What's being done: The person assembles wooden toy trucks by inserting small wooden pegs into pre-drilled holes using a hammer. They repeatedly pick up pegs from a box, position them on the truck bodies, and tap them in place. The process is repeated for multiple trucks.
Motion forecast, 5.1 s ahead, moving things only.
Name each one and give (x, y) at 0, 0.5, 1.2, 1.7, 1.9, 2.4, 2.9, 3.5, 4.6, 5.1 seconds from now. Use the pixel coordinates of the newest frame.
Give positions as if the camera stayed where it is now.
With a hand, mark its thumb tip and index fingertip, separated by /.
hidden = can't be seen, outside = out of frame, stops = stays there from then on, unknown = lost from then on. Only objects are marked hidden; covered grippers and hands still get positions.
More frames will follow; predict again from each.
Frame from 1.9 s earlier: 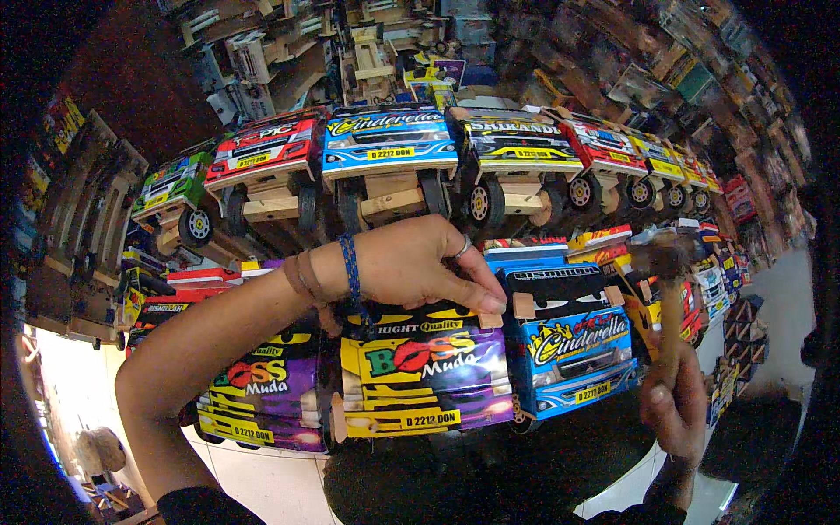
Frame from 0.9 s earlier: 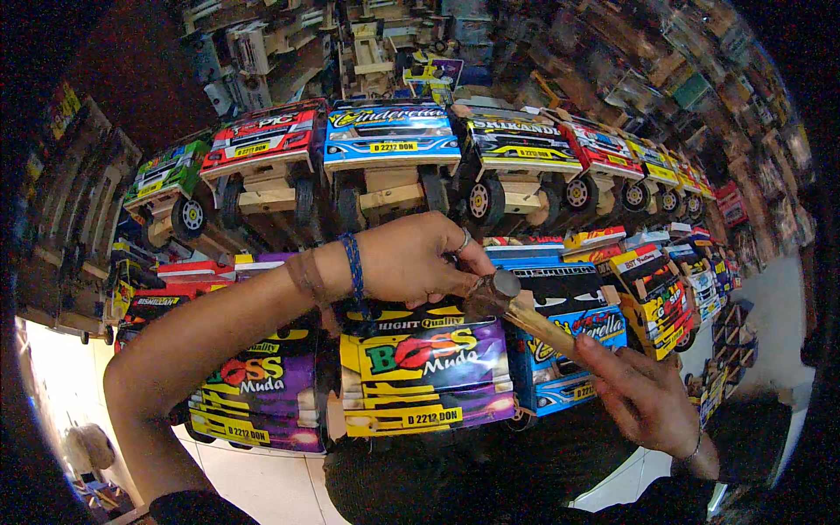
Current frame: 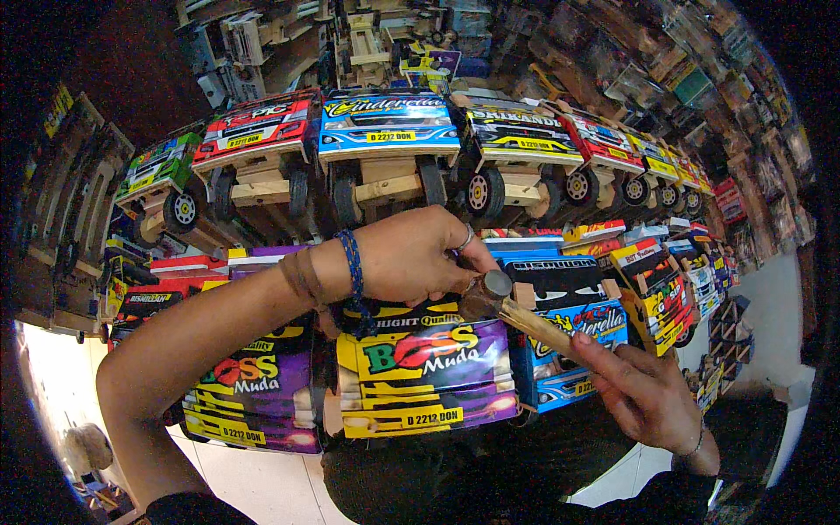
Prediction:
wooden-handled hammer: (551, 336) (576, 323) (773, 353) (670, 399) (660, 400) (700, 378) (732, 307) (716, 351) (560, 298) (510, 338)
small wooden peg block: hidden (496, 307) (468, 291) hidden hidden hidden hidden (499, 297) stops
small wooden peg block: hidden hidden hidden hidden hidden hidden (707, 317) (340, 308) (352, 318) (354, 317)
left hand: (469, 290)/(484, 291) (482, 301)/(490, 292) (448, 294)/(456, 275) (439, 302)/(456, 284) (436, 294)/(460, 275) (452, 253)/(450, 231) (719, 328)/(715, 276) (346, 300)/(337, 295) (353, 313)/(346, 304) (355, 312)/(348, 302)
right hand: (607, 389)/(584, 340) (626, 388)/(603, 339) (765, 356)/(760, 334) (668, 375)/(668, 383) (655, 382)/(659, 387) (707, 357)/(697, 356) (719, 308)/(687, 288) (683, 353)/(706, 317) (579, 380)/(571, 332) (566, 404)/(548, 336)

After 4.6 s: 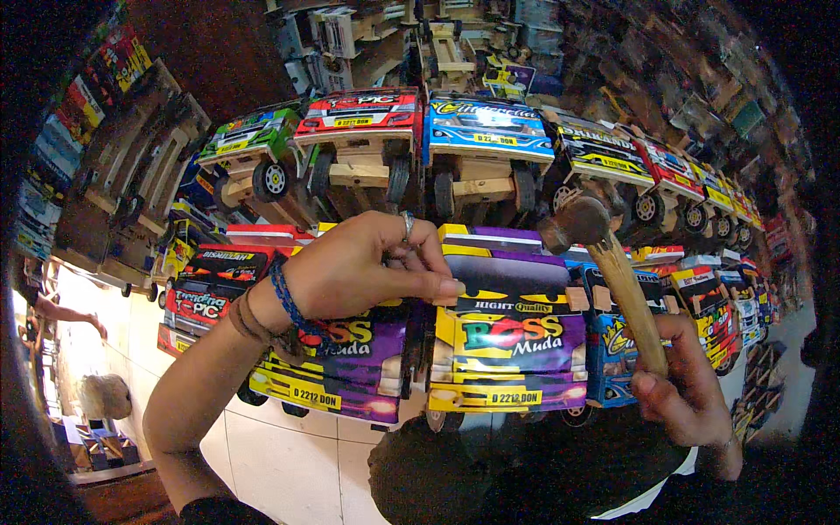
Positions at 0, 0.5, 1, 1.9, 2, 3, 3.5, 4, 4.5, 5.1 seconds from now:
wooden-handled hammer: (630, 302) (584, 334) (588, 330) (588, 322) (567, 337) (708, 441) (670, 448) (743, 417) (733, 353) (748, 357)
small wooden peg block: hidden hidden hidden hidden hidden hidden hidden (730, 405) (711, 342) (413, 158)
left hand: (450, 293)/(442, 285) (451, 292)/(442, 284) (452, 295)/(442, 285) (457, 289)/(443, 285) (457, 287)/(442, 284) (391, 280)/(397, 267) (399, 289)/(409, 272) (661, 349)/(668, 320) (718, 352)/(730, 316) (432, 158)/(432, 145)
right hand: (640, 379)/(636, 335) (625, 404)/(620, 333) (617, 410)/(612, 341) (612, 412)/(599, 345) (612, 406)/(602, 336) (718, 413)/(714, 413) (665, 424)/(668, 427) (731, 410)/(727, 402) (716, 362)/(743, 308) (738, 354)/(742, 334)

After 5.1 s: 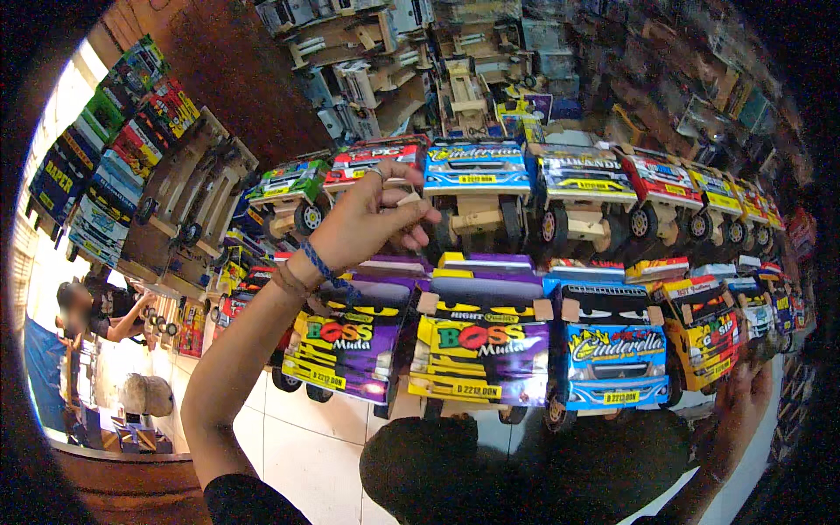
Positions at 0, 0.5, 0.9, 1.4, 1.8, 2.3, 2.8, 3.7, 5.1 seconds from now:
wooden-handled hammer: (755, 367) (793, 372) (765, 371) (755, 326) (684, 234) (570, 155) (561, 150) (552, 153) (553, 127)
small wooden peg block: (409, 201) (426, 136) (515, 144) (503, 149) (510, 153) (512, 152) (514, 154) stops
left hand: (422, 200)/(426, 188) (428, 119)/(437, 106) (512, 142)/(503, 140) (512, 142)/(503, 149) (513, 145)/(505, 152) (510, 144)/(504, 147) (507, 147)/(504, 143) (502, 147)/(503, 141) (511, 149)/(506, 145)
right hand: (742, 364)/(749, 343) (780, 373)/(801, 343) (757, 388)/(764, 364) (742, 343)/(751, 318) (683, 267)/(681, 238) (595, 175)/(579, 144) (586, 174)/(568, 138) (578, 170)/(559, 145) (573, 148)/(552, 129)

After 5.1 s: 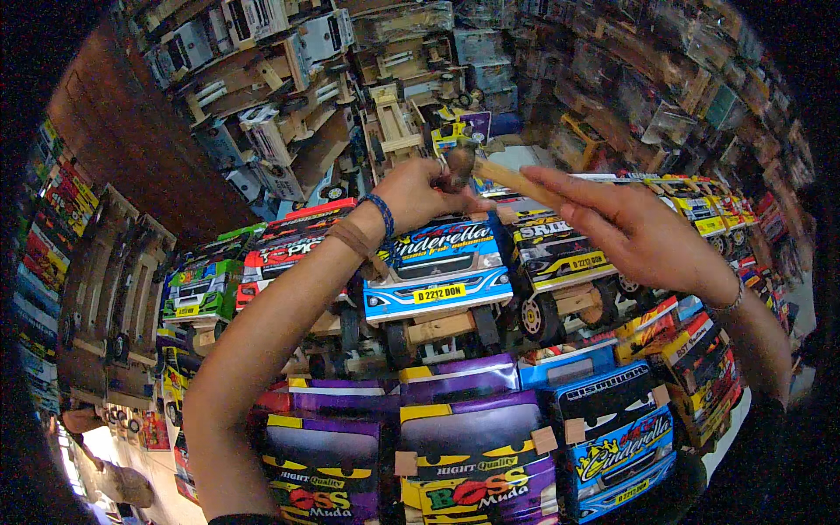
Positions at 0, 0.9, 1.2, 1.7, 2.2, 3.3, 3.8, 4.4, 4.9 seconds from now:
wooden-handled hammer: (535, 192) (756, 443) (717, 450) (728, 442) (811, 338) (789, 359) (501, 229) (458, 235) (454, 219)
small wooden peg block: hidden hidden hidden hidden (782, 343) (366, 223) (367, 223) (374, 226) (373, 228)
left hand: (465, 205)/(458, 198) (397, 170)/(391, 174) (369, 164)/(370, 173) (343, 164)/(350, 164) (778, 332)/(750, 338) (367, 223)/(365, 220) (368, 217)/(367, 220) (371, 226)/(368, 224) (373, 229)/(369, 226)
right hand: (568, 223)/(533, 192) (756, 418)/(756, 420) (713, 424)/(716, 427) (728, 411)/(728, 417) (788, 355)/(790, 333) (773, 377)/(772, 342) (515, 265)/(501, 237) (494, 271)/(468, 218) (495, 262)/(455, 204)

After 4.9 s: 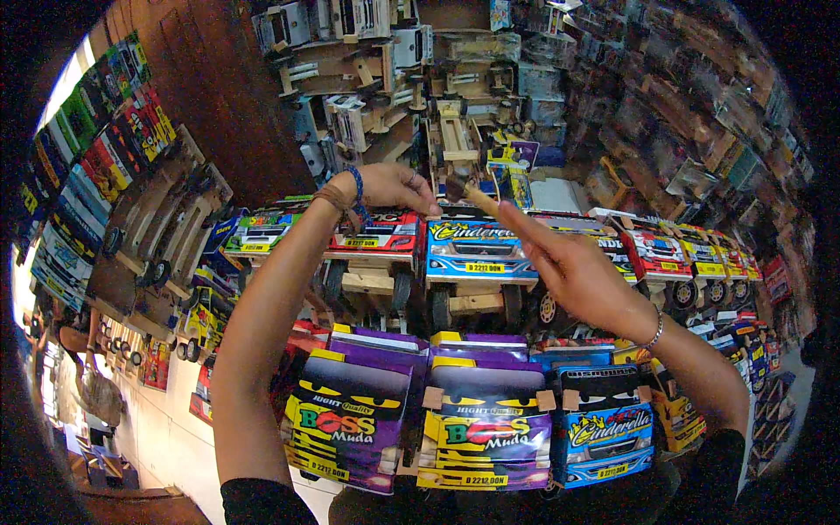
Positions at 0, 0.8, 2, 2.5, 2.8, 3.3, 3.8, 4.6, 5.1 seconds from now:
wooden-handled hammer: (505, 217) (507, 220) (693, 186) (699, 488) (659, 486) (735, 462) (705, 378) (748, 397) (740, 383)
small wooden peg block: hidden hidden hidden hidden hidden (726, 436) (669, 419) (379, 402) (394, 410)
left hand: (434, 216)/(429, 215) (434, 215)/(429, 215) (424, 211)/(421, 214) (382, 197)/(389, 189) (378, 192)/(384, 188) (613, 298)/(620, 278) (676, 436)/(683, 349) (378, 399)/(379, 389) (400, 405)/(404, 394)
right hand: (529, 254)/(508, 206) (532, 259)/(505, 209) (700, 215)/(703, 167) (698, 470)/(699, 470) (658, 473)/(659, 476) (727, 448)/(722, 438) (682, 415)/(664, 377) (725, 406)/(744, 379) (705, 431)/(722, 401)

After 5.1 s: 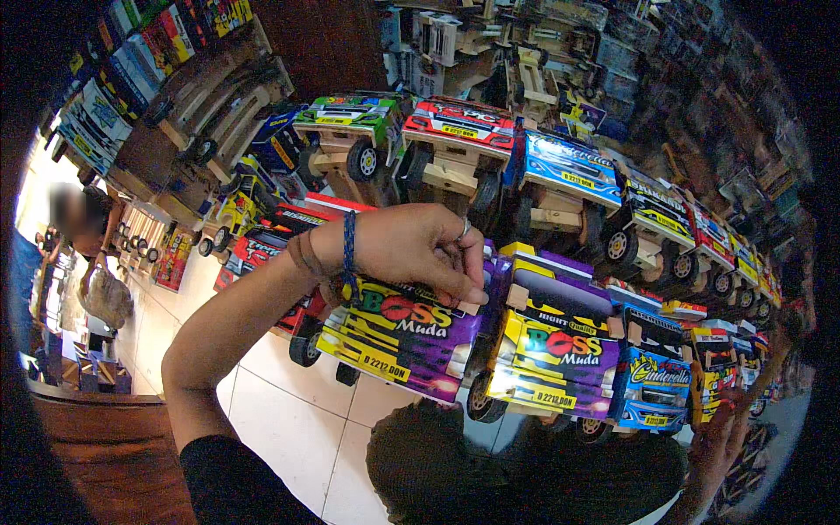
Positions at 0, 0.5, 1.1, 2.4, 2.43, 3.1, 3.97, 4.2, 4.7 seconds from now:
wooden-handled hammer: (759, 381) (681, 368) (575, 346) (550, 334) (533, 346) (536, 337) (697, 489) (678, 491) (683, 479)
left hand: (481, 299)/(480, 292) (489, 300)/(490, 300) (477, 301)/(486, 292) (478, 295)/(496, 293) (477, 295)/(496, 293) (484, 298)/(496, 294) (396, 223)/(397, 228) (390, 232)/(400, 233) (376, 207)/(379, 201)
right hand: (722, 418)/(740, 394) (650, 425)/(653, 388) (602, 403)/(594, 346) (608, 404)/(577, 343) (605, 409)/(571, 350) (607, 399)/(579, 344) (700, 467)/(698, 475) (683, 464)/(685, 470) (685, 459)/(686, 464)

